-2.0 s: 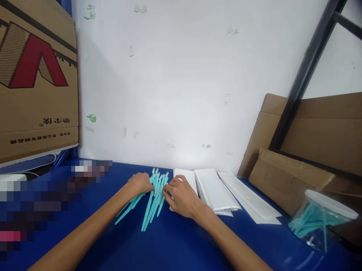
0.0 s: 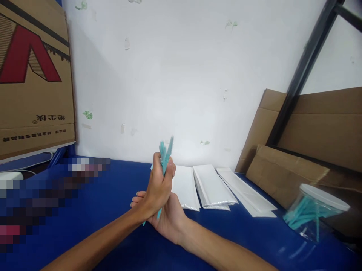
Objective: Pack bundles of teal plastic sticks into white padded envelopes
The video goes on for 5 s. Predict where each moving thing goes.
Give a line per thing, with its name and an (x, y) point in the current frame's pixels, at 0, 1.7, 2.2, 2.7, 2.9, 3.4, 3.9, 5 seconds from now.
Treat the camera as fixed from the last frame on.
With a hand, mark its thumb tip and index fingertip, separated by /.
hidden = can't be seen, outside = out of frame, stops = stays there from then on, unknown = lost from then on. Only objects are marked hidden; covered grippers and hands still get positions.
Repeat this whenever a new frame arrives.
bundle of teal plastic sticks: (162, 177) (170, 172) (162, 185) (167, 186) stops
left hand: (172, 160)/(170, 163) (181, 171)/(176, 180) (173, 182)/(175, 184) (172, 185)/(182, 187) (172, 189)/(183, 194) (169, 185)/(175, 192) (169, 187)/(182, 190) (168, 190)/(175, 198)
right hand: (158, 186)/(141, 194) (168, 183)/(157, 180) (175, 165)/(175, 177) (178, 166)/(178, 178) (176, 167)/(178, 180) (177, 167)/(169, 168) (178, 167)/(169, 170) (178, 172)/(171, 173)

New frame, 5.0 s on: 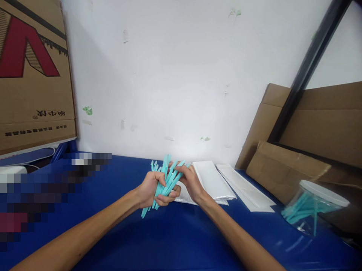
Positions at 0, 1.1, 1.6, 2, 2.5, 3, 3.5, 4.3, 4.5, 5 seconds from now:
bundle of teal plastic sticks: (166, 182) (166, 182) (167, 182) (167, 181) (174, 174) (186, 172) (184, 172) stops
left hand: (166, 184)/(172, 192) (164, 185)/(173, 192) (163, 185)/(171, 194) (165, 184)/(173, 192) (167, 176)/(177, 173) (151, 171)/(147, 173) (154, 184)/(148, 182) (151, 164)/(148, 167) (155, 171)/(148, 172) (153, 169)/(146, 171)
right hand: (176, 167)/(170, 168) (178, 172)/(167, 167) (175, 169)/(167, 167) (170, 169)/(173, 175) (177, 161)/(166, 168) (190, 154)/(187, 156) (186, 155)/(183, 155) stops

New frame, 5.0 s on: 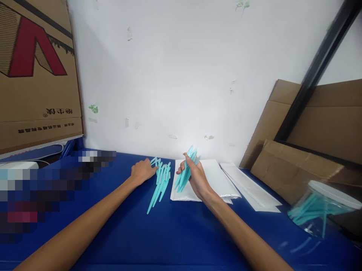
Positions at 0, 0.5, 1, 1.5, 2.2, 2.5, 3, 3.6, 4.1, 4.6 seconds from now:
bundle of teal plastic sticks: (187, 170) (187, 170) (184, 174) (179, 173) (178, 177) (177, 180) (176, 178) (183, 185) (178, 190) (180, 188)
right hand: (188, 155)/(185, 154) (188, 155)/(185, 153) (189, 155)/(184, 155) (182, 159)/(176, 161) (179, 161)/(179, 158) (177, 162)/(181, 154) (181, 159)/(185, 149) (187, 159)/(173, 169) (175, 168)/(163, 183) (185, 161)/(171, 158)

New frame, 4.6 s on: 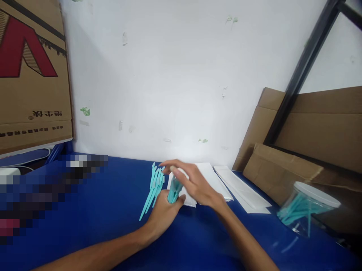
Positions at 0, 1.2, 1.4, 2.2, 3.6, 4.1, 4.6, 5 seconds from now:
bundle of teal plastic sticks: (173, 193) (166, 177) (159, 165) (160, 171) (172, 141) hidden hidden hidden
white padded envelope: (242, 188) (239, 164) (221, 154) (189, 170) (191, 160) (174, 196) (174, 211) (175, 215)
left hand: (185, 196)/(177, 205) (173, 176)/(166, 184) (161, 167)/(160, 172) (151, 168)/(160, 164) (154, 163)/(149, 145) (165, 163)/(167, 164) (173, 165)/(167, 148) (164, 165)/(168, 165)
right hand: (178, 166)/(164, 163) (228, 163)/(231, 157) (213, 161)/(215, 149) (186, 178)/(181, 165) (188, 164)/(192, 150) (185, 171)/(191, 149) (193, 160)/(190, 157) (201, 164)/(191, 166)

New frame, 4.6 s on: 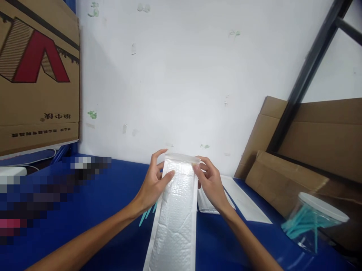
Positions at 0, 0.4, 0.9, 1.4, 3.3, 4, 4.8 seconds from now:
bundle of teal plastic sticks: (149, 209) (149, 209) (149, 209) (149, 209) hidden (144, 161) (147, 153)
white padded envelope: (175, 217) (175, 221) (169, 222) (179, 191) (186, 195) stops
left hand: (176, 170)/(169, 153) (167, 169)/(171, 170) (183, 187)/(184, 189) (173, 164)/(181, 176) unknown
right hand: (196, 166)/(193, 162) (203, 170)/(193, 172) (188, 174)/(183, 177) (175, 146)/(178, 152) (171, 159)/(172, 164) (153, 172)/(154, 177) (139, 207)/(152, 202)

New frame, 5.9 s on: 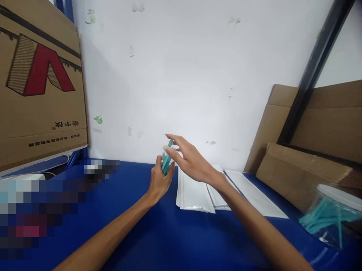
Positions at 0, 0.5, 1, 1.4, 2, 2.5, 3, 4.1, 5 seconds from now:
bundle of teal plastic sticks: (166, 164) (168, 168) (166, 167) (166, 171) (167, 169) (166, 166) (168, 169) (168, 175) (168, 181)
left hand: (174, 163)/(168, 165) (176, 168)/(172, 162) (173, 165)/(168, 155) (173, 170)/(172, 174) (175, 167)/(173, 162) (171, 169)/(173, 167) (174, 169)/(173, 163) unknown
right hand: (169, 148)/(164, 135) (167, 153)/(159, 153) (166, 154)/(157, 160) (165, 156)/(158, 164) (166, 154)/(160, 162) (162, 160)/(158, 162) (165, 163)/(158, 162) (164, 160)/(157, 166) (179, 171)/(178, 176)

